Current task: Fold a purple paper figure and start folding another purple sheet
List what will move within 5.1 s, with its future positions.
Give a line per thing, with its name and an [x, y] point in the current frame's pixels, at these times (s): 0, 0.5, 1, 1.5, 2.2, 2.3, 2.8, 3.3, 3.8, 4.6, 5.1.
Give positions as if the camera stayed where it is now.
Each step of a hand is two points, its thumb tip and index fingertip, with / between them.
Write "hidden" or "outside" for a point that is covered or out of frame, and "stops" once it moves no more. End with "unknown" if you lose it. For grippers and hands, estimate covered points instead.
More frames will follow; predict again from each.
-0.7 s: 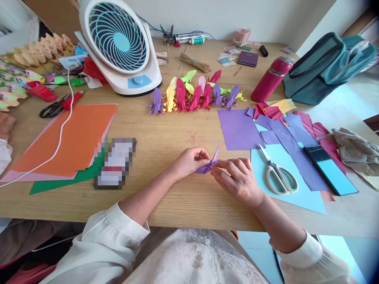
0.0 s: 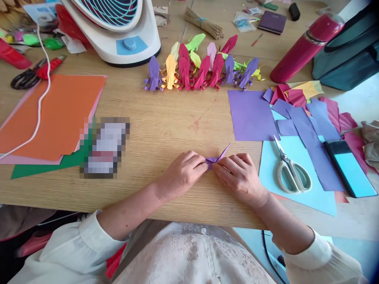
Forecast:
purple folded paper figure: [213, 161] [211, 161] [209, 161] [206, 162] stops
left hand: [205, 170]/[208, 170] [204, 168]/[203, 170] [199, 167]/[200, 168] [197, 164]/[197, 167] [196, 163]/[197, 167] [196, 163]/[197, 167] [196, 164]/[197, 168] [198, 164]/[197, 166] [196, 163]/[196, 167] [195, 163]/[196, 167] [193, 164]/[194, 167]
right hand: [220, 168]/[214, 171] [216, 168]/[214, 173] [216, 167]/[214, 173] [213, 166]/[212, 171] [214, 167]/[212, 168] [214, 167]/[211, 168] [213, 166]/[210, 169] stops

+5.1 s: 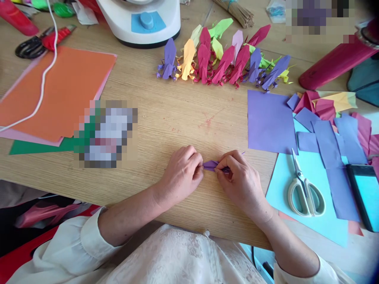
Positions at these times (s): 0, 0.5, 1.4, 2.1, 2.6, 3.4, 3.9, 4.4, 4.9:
purple folded paper figure: [211, 166] [211, 165] [211, 165] [216, 167] [218, 167] [220, 168] [224, 166] stops
left hand: [199, 166]/[200, 170] [196, 164]/[197, 168] [207, 167]/[200, 163] [209, 165]/[201, 162] [213, 166]/[204, 159] [217, 167]/[209, 156] stops
right hand: [222, 170]/[220, 172] [220, 169]/[219, 171] [219, 170]/[219, 172] [222, 169]/[218, 165] [227, 166]/[221, 165] [232, 175]/[222, 171] [229, 172]/[225, 166] [228, 170]/[224, 167] [226, 169]/[222, 166]

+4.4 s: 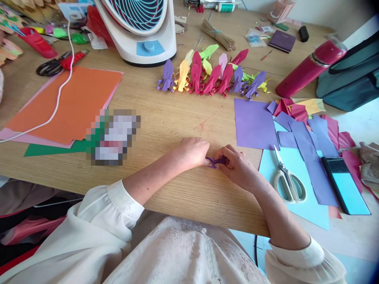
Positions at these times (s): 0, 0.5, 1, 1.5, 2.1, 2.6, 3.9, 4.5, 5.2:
purple folded paper figure: [216, 162] [216, 162] [218, 162] [219, 162] [219, 161] [219, 161] [215, 162] [213, 163] [203, 162]
left hand: [211, 163]/[203, 155] [211, 163]/[203, 154] [213, 165]/[211, 158] [213, 167]/[212, 160] [213, 167]/[212, 159] [215, 168]/[213, 161] [211, 168]/[212, 160] [205, 168]/[207, 159] [199, 156]/[198, 157]
right hand: [220, 165]/[217, 162] [218, 165]/[215, 162] [222, 167]/[216, 163] [222, 166]/[215, 163] [222, 166]/[214, 161] [223, 166]/[214, 160] [221, 165]/[214, 160] [223, 165]/[213, 162] [219, 164]/[210, 166]

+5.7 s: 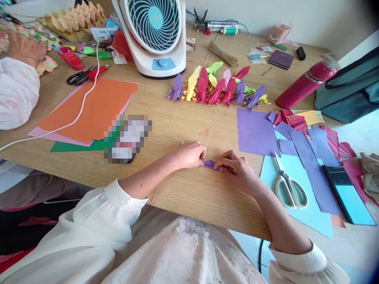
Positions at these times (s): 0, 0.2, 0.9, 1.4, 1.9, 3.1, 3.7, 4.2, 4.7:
purple folded paper figure: [209, 164] [209, 163] [210, 164] [215, 165] [215, 168] [219, 171] [216, 170] stops
left hand: [203, 164]/[202, 161] [200, 163]/[200, 159] [204, 164]/[199, 158] [211, 163]/[208, 159] [214, 164]/[213, 164] [208, 171]/[213, 172] [210, 173]/[211, 175] [213, 174]/[214, 175] [209, 172]/[211, 175]
right hand: [223, 167]/[214, 168] [222, 167]/[214, 169] [222, 167]/[213, 168] [224, 168]/[217, 164] [223, 168]/[217, 165] [232, 183]/[226, 175] [223, 179]/[218, 177] [222, 177]/[219, 180] [230, 181]/[228, 183]

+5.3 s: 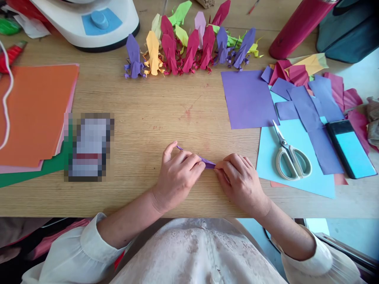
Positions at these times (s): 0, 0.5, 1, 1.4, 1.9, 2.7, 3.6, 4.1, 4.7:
left hand: [201, 166]/[203, 168] [202, 162]/[201, 169] [202, 165]/[202, 169] [201, 165]/[201, 170] [203, 166]/[207, 161] [198, 163]/[205, 166] [194, 172]/[206, 170] [194, 176]/[205, 171] [194, 172]/[209, 169]
right hand: [219, 168]/[217, 172] [216, 166]/[219, 171] [214, 165]/[219, 170] [212, 165]/[219, 170] [212, 164]/[213, 165] stops

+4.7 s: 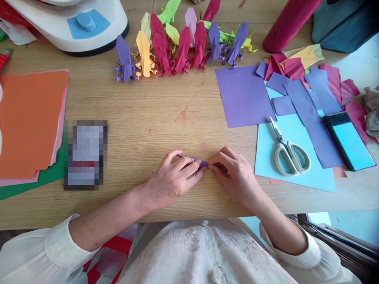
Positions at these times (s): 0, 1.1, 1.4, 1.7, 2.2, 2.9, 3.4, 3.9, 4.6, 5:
right hand: [215, 164]/[213, 168] [225, 167]/[221, 171] [225, 167]/[221, 171] [224, 167]/[220, 171] [223, 168]/[220, 173] [224, 169]/[220, 173] [228, 171]/[220, 171] [222, 184]/[210, 168] [226, 187]/[217, 168] [224, 185]/[217, 166]

